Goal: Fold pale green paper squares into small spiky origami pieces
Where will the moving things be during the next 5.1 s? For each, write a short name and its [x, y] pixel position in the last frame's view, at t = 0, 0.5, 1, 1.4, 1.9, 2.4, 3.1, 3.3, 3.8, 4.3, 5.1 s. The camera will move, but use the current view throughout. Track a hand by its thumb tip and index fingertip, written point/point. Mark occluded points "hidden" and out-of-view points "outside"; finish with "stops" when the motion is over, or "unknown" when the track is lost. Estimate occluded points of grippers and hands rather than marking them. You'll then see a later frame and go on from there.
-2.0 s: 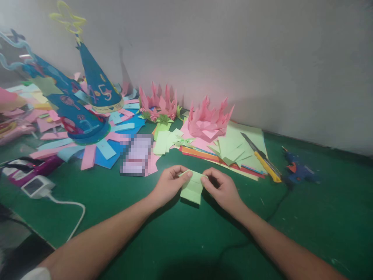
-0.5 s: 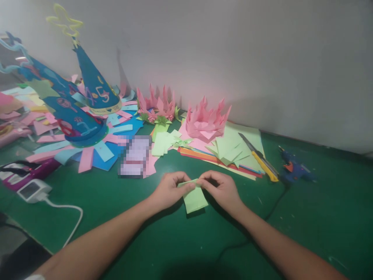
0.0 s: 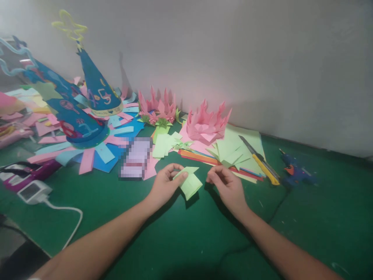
pale green folded origami paper: [190, 184] [192, 182] [193, 182] [197, 186] [199, 189] stops
left hand: [188, 173]/[184, 172] [189, 173]/[179, 171] [191, 175]/[190, 173] [193, 181]/[196, 178] [195, 185]/[199, 183] [193, 186]/[197, 184] [195, 186]/[196, 184] [194, 185]/[194, 185] [193, 184]/[186, 180] [193, 185]/[187, 179] [194, 188]/[191, 179]
right hand: [209, 171]/[210, 177] [200, 187]/[197, 181] [201, 182]/[197, 179] [201, 180]/[201, 180] [201, 179]/[203, 182] [201, 181]/[202, 184] [202, 181]/[201, 183] [202, 182]/[201, 184] [202, 186]/[205, 176] [204, 184]/[208, 178] [202, 189]/[204, 174]

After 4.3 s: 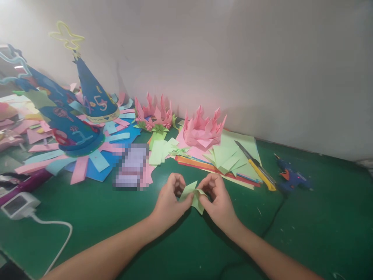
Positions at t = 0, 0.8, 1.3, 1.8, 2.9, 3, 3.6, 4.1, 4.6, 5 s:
pale green folded origami paper: [194, 196] [193, 198] [187, 185] stops
left hand: [190, 193]/[183, 187] [190, 197]/[188, 187] [185, 179]/[173, 175] [184, 177]/[181, 175] [192, 186]/[190, 179] stops
right hand: [201, 193]/[205, 186] [199, 198]/[201, 181] [195, 196]/[198, 189] [193, 191]/[195, 184] [196, 193]/[190, 195] [196, 193]/[191, 195] [195, 195]/[190, 196] [195, 196]/[190, 196] [193, 197]/[189, 191] [194, 196]/[190, 192]

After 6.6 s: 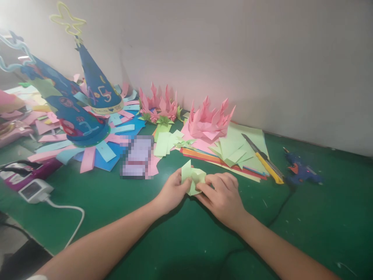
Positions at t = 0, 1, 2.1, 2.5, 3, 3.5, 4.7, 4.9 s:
pale green folded origami paper: [194, 179] [198, 182] [198, 186] [198, 187] [200, 187] [200, 188] [197, 189] [198, 191]
left hand: [195, 177]/[195, 168] [197, 179]/[195, 176] [196, 184]/[200, 178] [196, 185]/[201, 180] [196, 185]/[200, 182] [197, 186]/[201, 183] [195, 185]/[188, 175] [196, 187]/[190, 177]
right hand: [196, 189]/[200, 189] [208, 186]/[207, 172] [204, 180]/[204, 182] [203, 179]/[204, 183] [203, 180]/[205, 184] [202, 180]/[206, 182] [202, 186]/[206, 179] [202, 188]/[209, 179]

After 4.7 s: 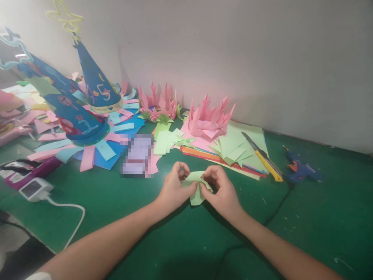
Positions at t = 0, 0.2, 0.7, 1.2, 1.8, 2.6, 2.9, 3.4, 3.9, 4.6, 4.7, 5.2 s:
pale green folded origami paper: [197, 187] [198, 189] [198, 191] [194, 187] [194, 183] [199, 190] [199, 194] [194, 185] [197, 179] [196, 180] stops
left hand: [195, 183]/[188, 173] [196, 185]/[190, 175] [197, 188]/[194, 175] [192, 184]/[190, 173] [198, 178]/[188, 170] [205, 192]/[195, 169] [204, 186]/[196, 171] [194, 172]/[189, 170] [202, 187]/[194, 168] [201, 183]/[193, 170] [200, 184]/[193, 172] [198, 178]/[191, 178]
right hand: [202, 184]/[205, 177] [201, 186]/[208, 177] [201, 189]/[205, 174] [200, 187]/[207, 169] [203, 174]/[199, 177] [202, 176]/[203, 183] [199, 179]/[202, 185] [197, 181]/[205, 192] [201, 176]/[208, 187] [199, 180]/[211, 190] [199, 181]/[210, 191] [196, 183]/[201, 190]

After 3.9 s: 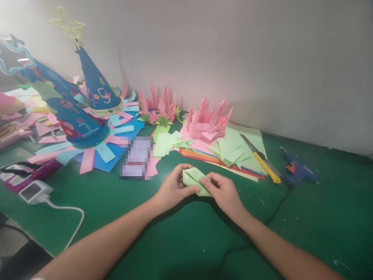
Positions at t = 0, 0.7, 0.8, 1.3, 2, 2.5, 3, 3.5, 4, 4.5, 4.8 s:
left hand: [201, 188]/[193, 170] [200, 185]/[192, 172] [199, 185]/[193, 174] [197, 180]/[190, 180] [183, 179]/[188, 183] [173, 186]/[184, 191] [184, 186]/[188, 182] [182, 184]/[188, 187] [193, 193]/[204, 190] [197, 196]/[204, 191] [196, 196]/[204, 190]
right hand: [200, 178]/[207, 189] [198, 181]/[210, 192] [198, 182]/[209, 193] [196, 185]/[200, 192] [208, 180]/[196, 179] [206, 190]/[193, 189] [200, 185]/[196, 187] [212, 181]/[196, 178] [208, 178]/[198, 169] [211, 175]/[204, 167] [210, 180]/[203, 178]

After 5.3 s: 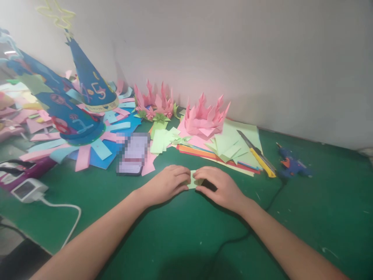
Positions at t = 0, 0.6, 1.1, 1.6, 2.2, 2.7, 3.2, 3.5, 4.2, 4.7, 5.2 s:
left hand: [190, 188]/[192, 185] [186, 188]/[182, 189] [185, 182]/[182, 187] [184, 179]/[183, 183] [183, 179]/[182, 183] [183, 177]/[184, 182] [182, 180]/[183, 183] [178, 180]/[182, 183] [181, 178]/[184, 182] [181, 179]/[186, 185] [184, 183]/[193, 186]
right hand: [198, 186]/[195, 180] [198, 186]/[193, 188] [196, 180]/[198, 185] [195, 177]/[200, 183] [195, 178]/[200, 183] [196, 179]/[200, 183] [195, 178]/[200, 183] [195, 178]/[201, 183] [196, 178]/[201, 183] [200, 179]/[203, 183] [201, 182]/[194, 184]

